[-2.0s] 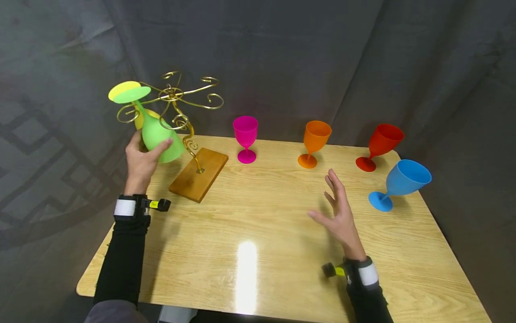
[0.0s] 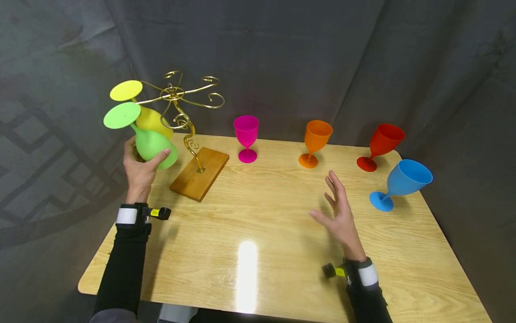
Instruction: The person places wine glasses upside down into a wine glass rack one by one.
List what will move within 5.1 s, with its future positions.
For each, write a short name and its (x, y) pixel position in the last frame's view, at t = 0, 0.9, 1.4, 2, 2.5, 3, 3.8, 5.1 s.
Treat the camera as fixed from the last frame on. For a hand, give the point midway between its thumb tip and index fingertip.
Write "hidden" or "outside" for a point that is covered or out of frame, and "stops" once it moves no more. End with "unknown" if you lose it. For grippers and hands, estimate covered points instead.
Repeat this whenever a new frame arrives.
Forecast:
left hand: (155, 142) (156, 144) (161, 163) (185, 177) (206, 180) (218, 181) stops

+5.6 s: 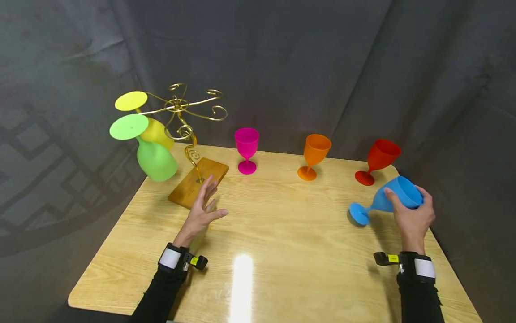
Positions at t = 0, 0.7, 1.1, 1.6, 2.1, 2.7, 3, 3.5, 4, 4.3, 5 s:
blue plastic wine glass: (391, 198) (376, 195) (367, 194) (346, 196) (328, 197) (313, 199) (309, 201) (302, 202) (293, 202) (287, 204) (282, 212)
left hand: (220, 193) (224, 192) (230, 192) (237, 192) (245, 196) (259, 203) (263, 204) (266, 208) (259, 204) (255, 201) (263, 204)
right hand: (414, 190) (401, 184) (392, 184) (370, 185) (352, 187) (337, 189) (333, 191) (325, 193) (317, 193) (314, 196) (288, 208)

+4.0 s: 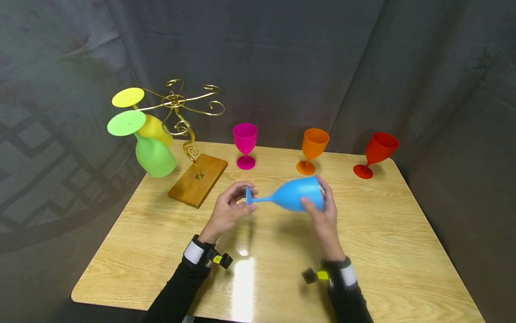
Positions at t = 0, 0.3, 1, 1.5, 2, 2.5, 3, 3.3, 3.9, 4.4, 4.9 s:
blue plastic wine glass: (291, 196) (285, 197) (280, 205) (278, 207) (279, 202) (283, 192) (273, 192) (265, 191) (249, 185) (222, 166) (215, 160)
left hand: (257, 198) (254, 195) (261, 198) (263, 195) (257, 182) (261, 186) (275, 192) (277, 194) (259, 183) (231, 165) (223, 159)
right hand: (315, 187) (312, 189) (286, 201) (284, 211) (283, 211) (280, 199) (274, 200) (275, 197) (279, 198) (289, 203) (299, 207)

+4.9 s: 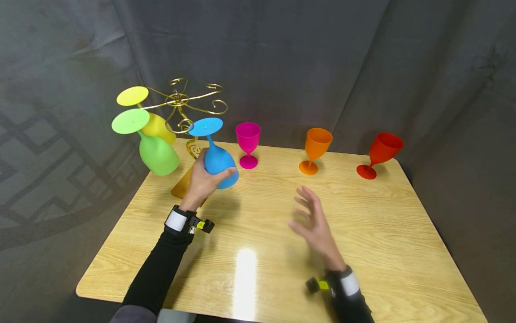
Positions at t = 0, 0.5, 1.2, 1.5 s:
blue plastic wine glass: (218, 159) (217, 157) (218, 152) (216, 146)
left hand: (225, 158) (224, 156) (226, 152) (223, 145)
right hand: (301, 206) (307, 210) stops

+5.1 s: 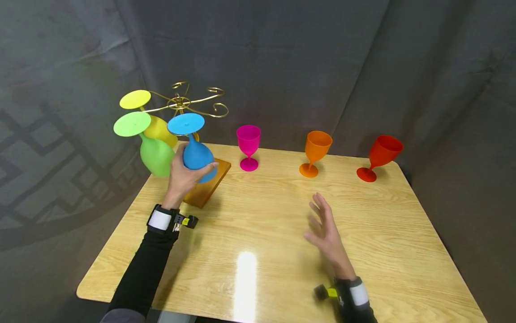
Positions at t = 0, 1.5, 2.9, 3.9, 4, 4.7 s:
left hand: (205, 152) (183, 165) (243, 194) (245, 192) (246, 194) (243, 197)
right hand: (315, 215) (324, 210) (353, 207) (380, 178) (382, 175) (388, 158)

